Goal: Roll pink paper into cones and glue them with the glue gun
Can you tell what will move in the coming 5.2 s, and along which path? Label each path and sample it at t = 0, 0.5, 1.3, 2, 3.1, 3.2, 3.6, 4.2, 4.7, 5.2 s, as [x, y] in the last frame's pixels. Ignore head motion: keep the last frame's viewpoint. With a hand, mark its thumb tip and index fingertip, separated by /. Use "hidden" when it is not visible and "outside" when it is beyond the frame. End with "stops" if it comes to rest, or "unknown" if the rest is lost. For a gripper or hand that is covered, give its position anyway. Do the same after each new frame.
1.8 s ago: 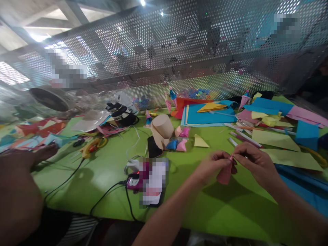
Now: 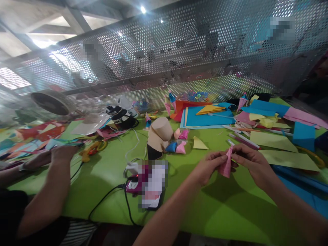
pink paper cone: [226, 164] [228, 161] [228, 161] [230, 155] [227, 159] stops

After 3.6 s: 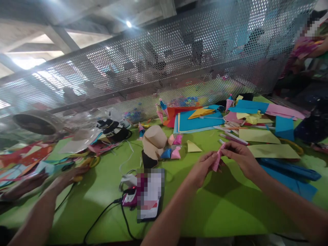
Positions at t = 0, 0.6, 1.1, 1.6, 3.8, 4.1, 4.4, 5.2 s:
pink hot glue gun: hidden hidden hidden hidden hidden [281, 161] [270, 162] outside

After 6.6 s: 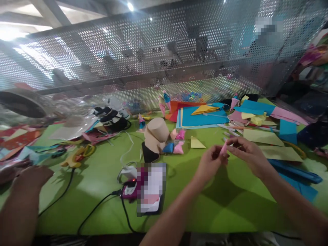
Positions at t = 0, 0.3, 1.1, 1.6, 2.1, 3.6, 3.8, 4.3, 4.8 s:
left hand: [230, 153]/[227, 152] [230, 155]/[229, 155] [218, 146]/[217, 147] [215, 142]/[211, 136] [228, 161]/[227, 154] [230, 158]/[227, 151] [228, 157]/[225, 150] [230, 158]/[228, 150] [233, 160]/[229, 152]
right hand: [228, 147]/[227, 145] [226, 149]/[228, 149] [231, 147]/[227, 143] [235, 148]/[233, 145] [235, 150]/[230, 145] [236, 150]/[234, 141] [235, 149]/[233, 144] [230, 153]/[227, 146] [229, 153]/[228, 145]

